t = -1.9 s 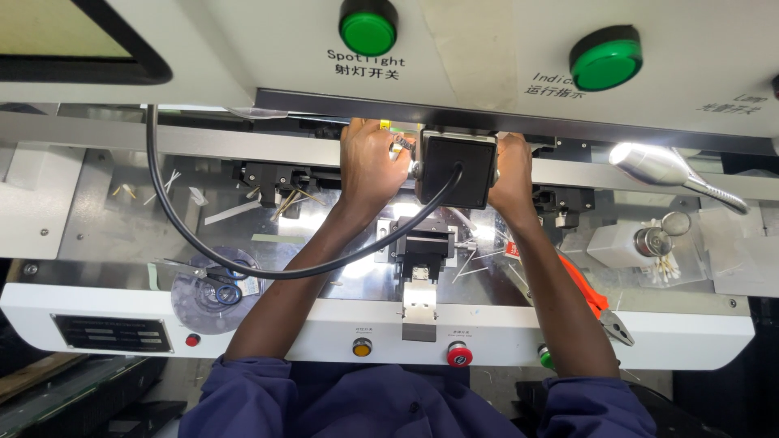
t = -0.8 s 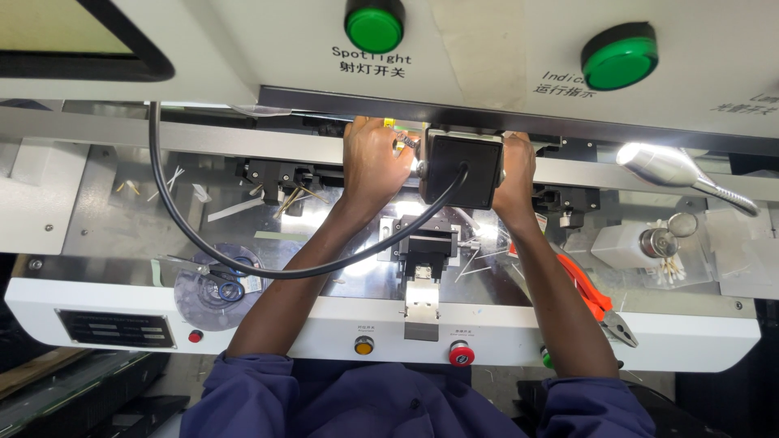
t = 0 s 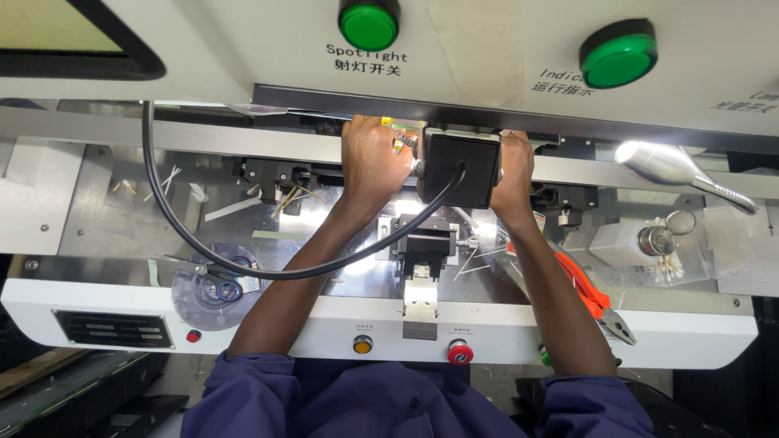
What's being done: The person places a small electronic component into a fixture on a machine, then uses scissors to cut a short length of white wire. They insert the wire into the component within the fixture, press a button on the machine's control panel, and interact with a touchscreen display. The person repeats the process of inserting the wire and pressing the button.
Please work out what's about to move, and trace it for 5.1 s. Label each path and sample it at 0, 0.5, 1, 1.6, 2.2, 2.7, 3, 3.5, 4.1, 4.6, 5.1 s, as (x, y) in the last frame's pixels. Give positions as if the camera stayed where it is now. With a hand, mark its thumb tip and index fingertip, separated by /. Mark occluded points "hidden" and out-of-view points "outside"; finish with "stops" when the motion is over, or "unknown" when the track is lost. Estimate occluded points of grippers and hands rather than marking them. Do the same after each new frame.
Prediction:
left hand: (398, 148)/(391, 151) (398, 149)/(392, 147) (400, 149)/(392, 144) (400, 150)/(393, 148) (399, 149)/(390, 150) (397, 149)/(389, 153) (401, 149)/(396, 157) (404, 151)/(396, 169) stops
right hand: (470, 151)/(490, 177) (472, 155)/(493, 178) (471, 160)/(495, 180) (472, 158)/(496, 178) (474, 159)/(498, 178) (474, 158)/(497, 177) (469, 160)/(496, 177) (467, 160)/(496, 176) (468, 159)/(496, 175) (447, 157)/(474, 179) (426, 180)/(465, 176)

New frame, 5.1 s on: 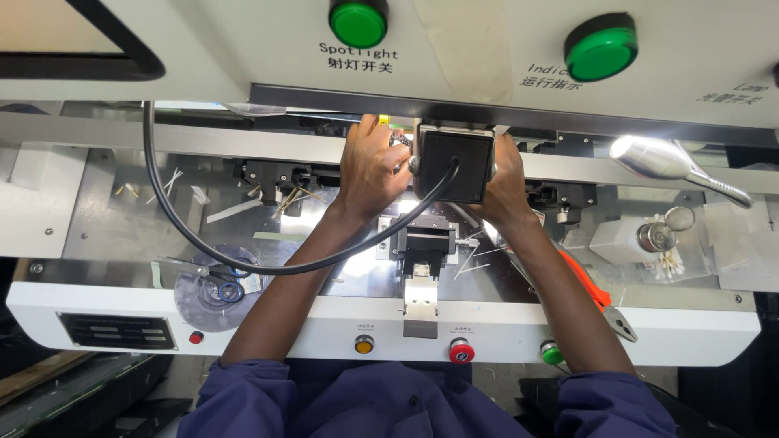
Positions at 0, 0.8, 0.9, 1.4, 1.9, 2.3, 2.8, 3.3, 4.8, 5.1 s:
thin wooden cotton swab: hidden hidden hidden (523, 232) (500, 208) (511, 163) (529, 147) (529, 152) (535, 155) (534, 156)
left hand: (405, 153)/(397, 167) (406, 152)/(398, 163) (405, 152)/(400, 162) (369, 331)/(367, 329) (357, 348)/(357, 356) (360, 350)/(361, 352) (360, 350)/(361, 354) (359, 353)/(359, 356) (358, 347)/(364, 343) (359, 347)/(364, 342)
right hand: (424, 178)/(463, 174) (464, 168)/(480, 188) (475, 176)/(480, 189) (516, 228)/(499, 217) (494, 199)/(476, 197) (511, 160)/(518, 190) (517, 137)/(503, 163) (516, 141)/(503, 168) (523, 144)/(537, 172) (522, 144)/(540, 172)

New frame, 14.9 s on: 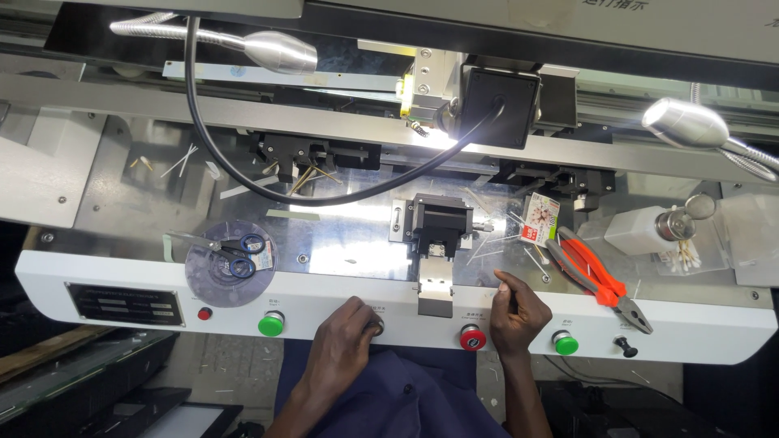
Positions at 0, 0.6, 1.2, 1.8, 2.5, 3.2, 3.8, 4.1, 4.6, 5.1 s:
left hand: (372, 326)/(373, 330) (372, 325)/(372, 330) (365, 323)/(366, 332) (369, 327)/(379, 336) (351, 331)/(375, 333) (372, 326)/(365, 330) stops

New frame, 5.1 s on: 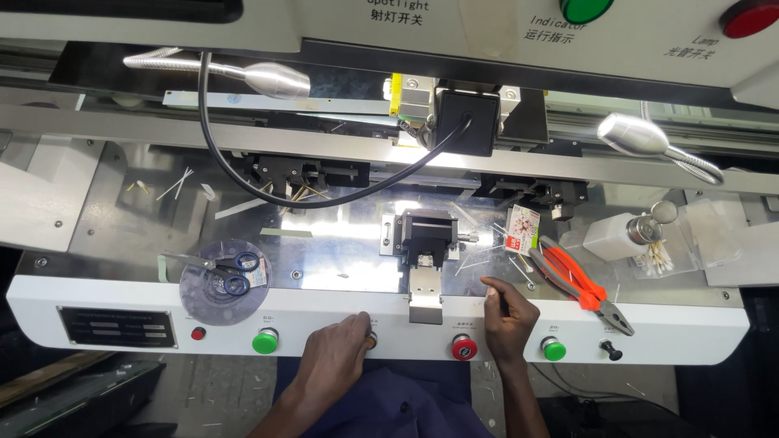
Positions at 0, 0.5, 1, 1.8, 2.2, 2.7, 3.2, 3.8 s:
right hand: (493, 291)/(483, 278) (482, 273)/(470, 263) (486, 280)/(473, 270) stops

